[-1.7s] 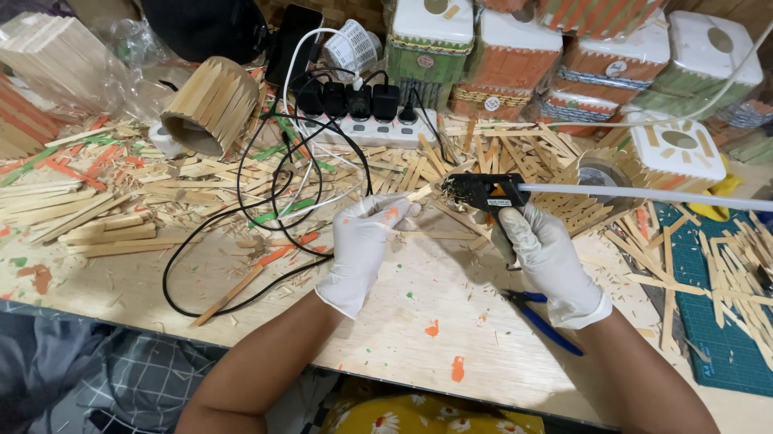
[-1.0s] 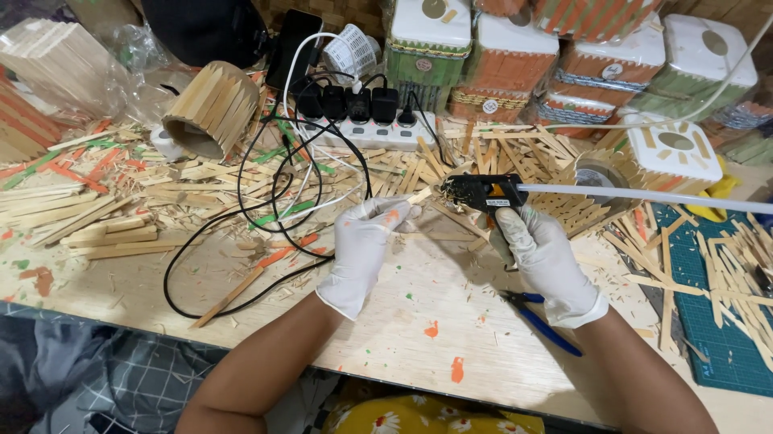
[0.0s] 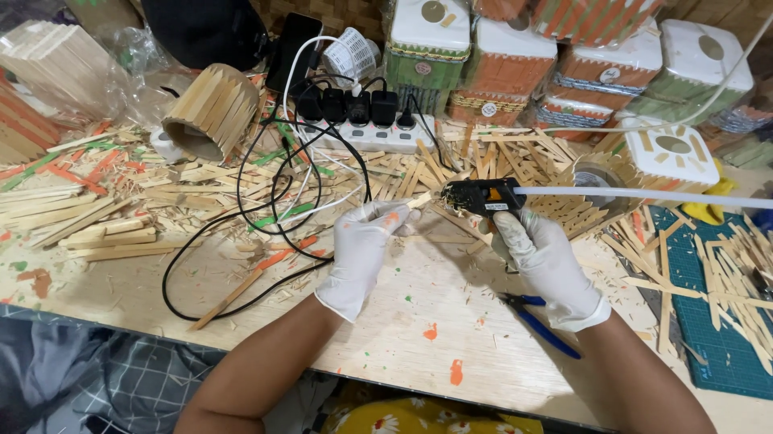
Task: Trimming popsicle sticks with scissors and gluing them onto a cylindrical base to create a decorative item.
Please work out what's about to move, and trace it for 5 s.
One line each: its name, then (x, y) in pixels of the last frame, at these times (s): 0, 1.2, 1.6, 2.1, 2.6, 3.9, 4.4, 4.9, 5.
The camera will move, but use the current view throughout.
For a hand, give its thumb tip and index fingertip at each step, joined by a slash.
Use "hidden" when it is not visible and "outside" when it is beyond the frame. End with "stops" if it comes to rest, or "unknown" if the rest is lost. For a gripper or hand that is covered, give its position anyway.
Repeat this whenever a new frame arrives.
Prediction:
black hot glue gun: (486, 195) (531, 213) (546, 194) (516, 236) (557, 184) (509, 193) stops
notched popsicle stick: (425, 198) (439, 206) (443, 204) (499, 108) (447, 178) (444, 206) stops
left hand: (410, 210)/(408, 205) (411, 215)/(411, 214) (410, 216)/(411, 214) (455, 163)/(459, 158) (424, 207)/(424, 203) (427, 221)/(425, 220) stops
right hand: (499, 213)/(492, 234) (547, 232)/(560, 252) (559, 206)/(567, 212) (530, 244)/(526, 252) (577, 199)/(574, 222) (525, 209)/(543, 238) (524, 210)/(529, 238) (522, 210)/(531, 238) (518, 212)/(522, 242)

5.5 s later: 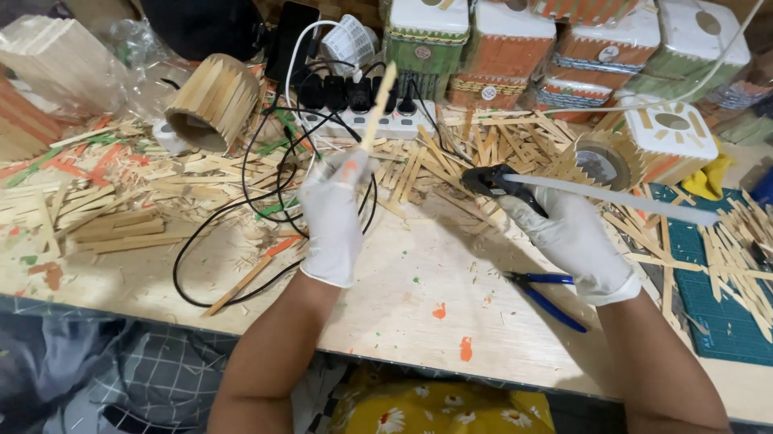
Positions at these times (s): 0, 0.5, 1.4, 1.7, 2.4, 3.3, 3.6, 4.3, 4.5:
black hot glue gun: (493, 182) (417, 161) (400, 142) stops
notched popsicle stick: (378, 108) (348, 85) (376, 89) (386, 99) (567, 253) (637, 204) (626, 185) (617, 175) (618, 176)
left hand: (368, 154)/(365, 153) (340, 137)/(340, 135) (358, 140)/(356, 131) (364, 145)/(359, 137) (522, 261)/(522, 257) (564, 185)/(567, 182) (580, 189)/(583, 146) (571, 180)/(569, 132) (598, 176)/(574, 135)
right hand: (489, 191)/(494, 183) (436, 190)/(436, 153) (414, 162)/(424, 121) (370, 266)/(364, 257) (591, 260)/(605, 257) (624, 238)/(629, 234) (620, 228)/(624, 221) (603, 210)/(607, 202) (602, 211)/(606, 204)

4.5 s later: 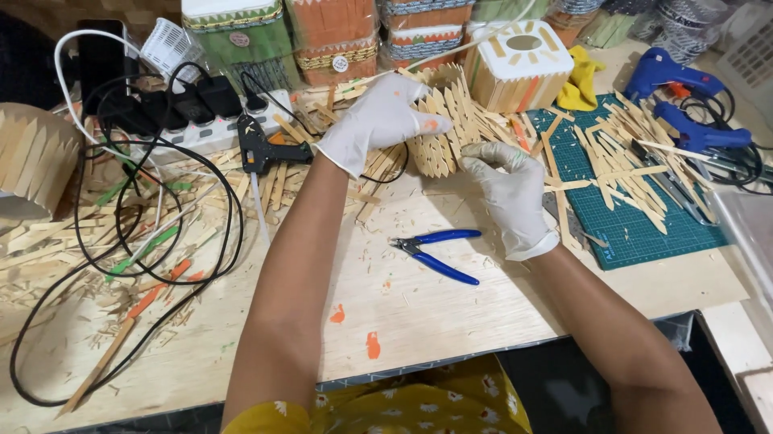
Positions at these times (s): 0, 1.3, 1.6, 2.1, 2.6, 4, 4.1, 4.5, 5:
cylinder covered in notched popsicle sticks: (442, 124) (445, 123) (445, 124) (445, 124) (446, 125) (451, 129) (451, 129) (460, 137) (480, 132)
left hand: (449, 125)/(424, 88) (456, 128)/(428, 90) (454, 130)/(429, 93) (457, 130)/(431, 94) (449, 128)/(441, 108) (461, 137)/(448, 121) (462, 135)/(448, 119) (471, 142)/(456, 115) (457, 58)/(449, 15)
right hand: (463, 160)/(464, 152) (458, 165)/(476, 158) (461, 162)/(473, 159) (461, 159)/(474, 157) (454, 163)/(472, 152) (451, 160)/(469, 163) (452, 160)/(469, 163) (440, 180)/(499, 110) (456, 168)/(493, 120)

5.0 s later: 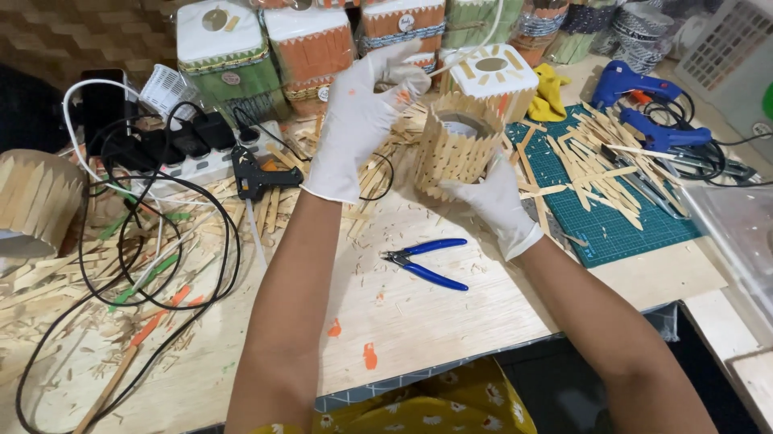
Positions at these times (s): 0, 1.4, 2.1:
left hand: (427, 82)/(417, 46) (465, 172)/(456, 126) (466, 199)/(461, 111)
right hand: (438, 181)/(470, 135) (468, 173)/(466, 124) (450, 199)/(470, 132)

